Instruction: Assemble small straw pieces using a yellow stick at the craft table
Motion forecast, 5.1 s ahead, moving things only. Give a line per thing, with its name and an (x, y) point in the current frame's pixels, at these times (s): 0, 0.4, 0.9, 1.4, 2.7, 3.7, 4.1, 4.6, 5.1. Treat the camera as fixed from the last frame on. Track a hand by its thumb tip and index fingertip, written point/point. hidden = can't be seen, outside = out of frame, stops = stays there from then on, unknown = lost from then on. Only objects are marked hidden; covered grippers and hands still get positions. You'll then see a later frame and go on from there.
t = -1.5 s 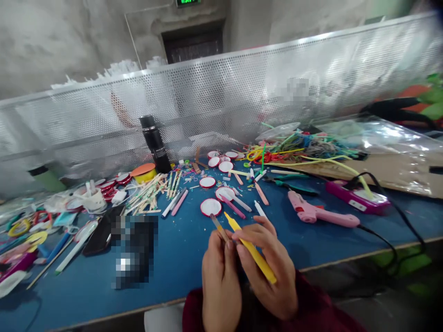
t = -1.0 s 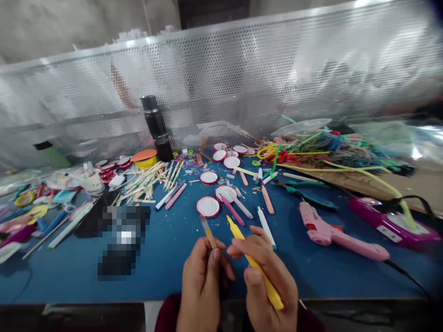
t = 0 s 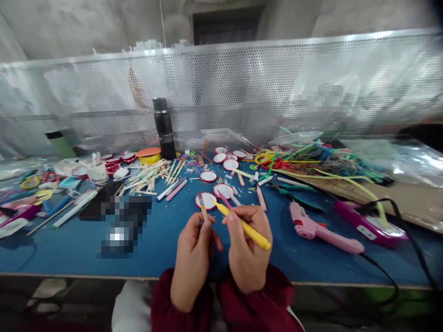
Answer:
yellow marker pen: (244, 227) (244, 232) (243, 230) (239, 231) (235, 229) stops
right hand: (232, 212)/(231, 214) (231, 221)/(231, 217) (232, 217)/(232, 225) (231, 218)/(229, 224) stops

